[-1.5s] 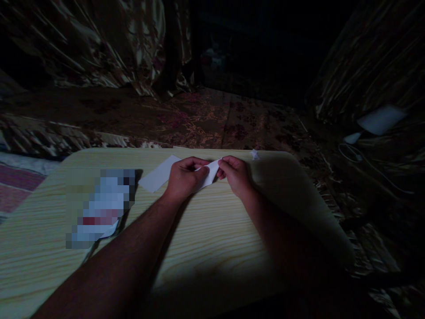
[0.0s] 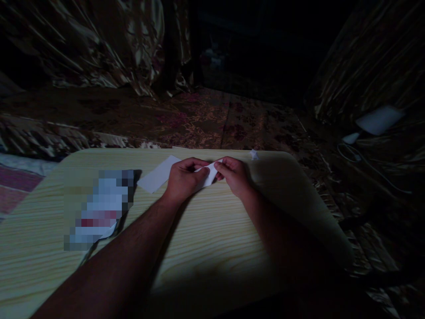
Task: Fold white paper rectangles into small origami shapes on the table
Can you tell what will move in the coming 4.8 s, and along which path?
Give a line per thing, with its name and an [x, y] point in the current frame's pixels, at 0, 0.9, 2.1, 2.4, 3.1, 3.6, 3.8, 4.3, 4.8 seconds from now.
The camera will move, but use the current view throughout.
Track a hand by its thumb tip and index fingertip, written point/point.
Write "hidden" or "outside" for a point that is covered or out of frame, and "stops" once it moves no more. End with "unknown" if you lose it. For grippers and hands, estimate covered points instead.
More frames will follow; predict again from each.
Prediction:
right hand: [215, 163]/[214, 166] [216, 161]/[217, 165] [217, 162]/[214, 166] [213, 164]/[216, 167] [217, 162]/[219, 167] [229, 154]/[223, 160] [214, 163]/[217, 165] [220, 161]/[222, 165] [213, 164]/[217, 169]

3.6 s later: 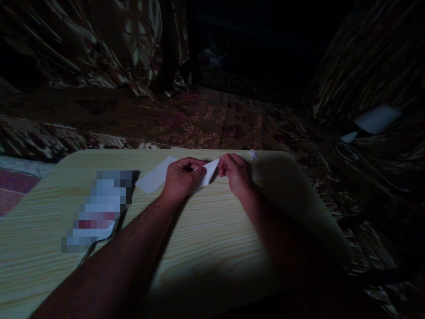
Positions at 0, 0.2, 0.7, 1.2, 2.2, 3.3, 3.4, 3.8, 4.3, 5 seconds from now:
folded white paper: [209, 173] [208, 173] [209, 173] [207, 173] [207, 171] [205, 176] [204, 174] [202, 172] [200, 169] [197, 184]
left hand: [205, 169]/[205, 166] [206, 169]/[204, 165] [207, 170]/[206, 166] [206, 168]/[204, 165] [206, 169]/[203, 161] [205, 167]/[204, 171] [204, 167]/[203, 170] [200, 165]/[201, 167] [198, 162]/[197, 164] [205, 174]/[205, 170]
right hand: [227, 154]/[221, 160] [212, 164]/[216, 165] [218, 161]/[220, 165] [211, 164]/[215, 170] [210, 167]/[216, 173] [209, 169]/[213, 174] [208, 169]/[212, 175] [207, 172]/[211, 175] [205, 173]/[208, 178] [204, 177]/[209, 184]

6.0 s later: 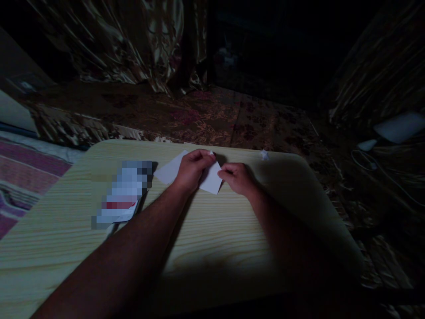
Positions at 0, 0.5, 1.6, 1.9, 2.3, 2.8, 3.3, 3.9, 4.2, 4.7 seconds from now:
folded white paper: [212, 176] [218, 179] [214, 178] [214, 178] [220, 165] [221, 172] [219, 176] [218, 177] [219, 172] [222, 175]
left hand: [214, 157]/[212, 157] [222, 166]/[217, 169] [218, 163]/[214, 161] [208, 154]/[207, 154] [220, 165]/[218, 158] [221, 167]/[222, 160] [220, 166]/[221, 161] [223, 165]/[222, 162] [222, 163]/[221, 159] [226, 168]/[226, 160]
right hand: [219, 173]/[222, 180] [224, 168]/[225, 172] [222, 170]/[222, 172] [222, 172]/[223, 174] [226, 163]/[228, 164] [224, 164]/[226, 165] [226, 165]/[225, 163] [225, 165]/[225, 160] [232, 158]/[229, 163] [226, 163]/[225, 165]

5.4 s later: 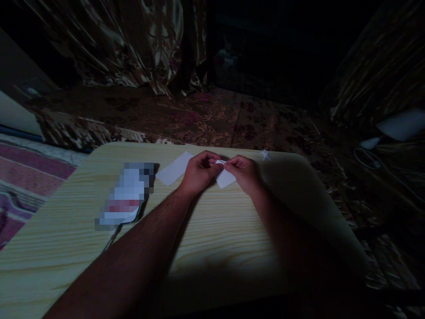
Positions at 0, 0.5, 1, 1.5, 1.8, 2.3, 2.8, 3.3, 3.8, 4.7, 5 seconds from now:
left hand: [224, 166]/[221, 159] [221, 164]/[217, 160] [220, 164]/[218, 160] [223, 166]/[220, 162] [221, 166]/[219, 163] [223, 166]/[219, 164] [223, 166]/[219, 164] [222, 166]/[219, 165] [223, 167]/[220, 165] stops

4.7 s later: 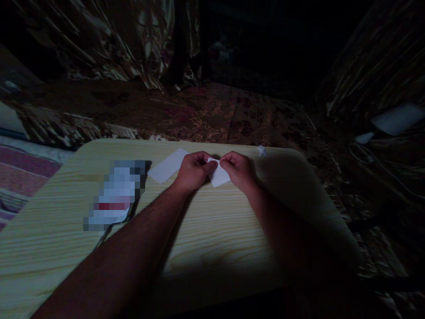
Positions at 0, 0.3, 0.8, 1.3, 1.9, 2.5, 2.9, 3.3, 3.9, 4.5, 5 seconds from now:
folded white paper: [219, 174] [219, 174] [219, 173] [220, 175] [222, 174] [225, 173] [226, 173] [227, 170] [224, 170] [218, 169] [219, 171]
right hand: [221, 162]/[221, 163] [220, 162]/[220, 164] [220, 162]/[221, 164] [221, 161]/[223, 163] [224, 161]/[226, 163] [226, 160]/[228, 162] [227, 159]/[229, 162] [230, 157]/[231, 159] [226, 158]/[227, 160] [221, 161]/[222, 163] [221, 161]/[222, 163]

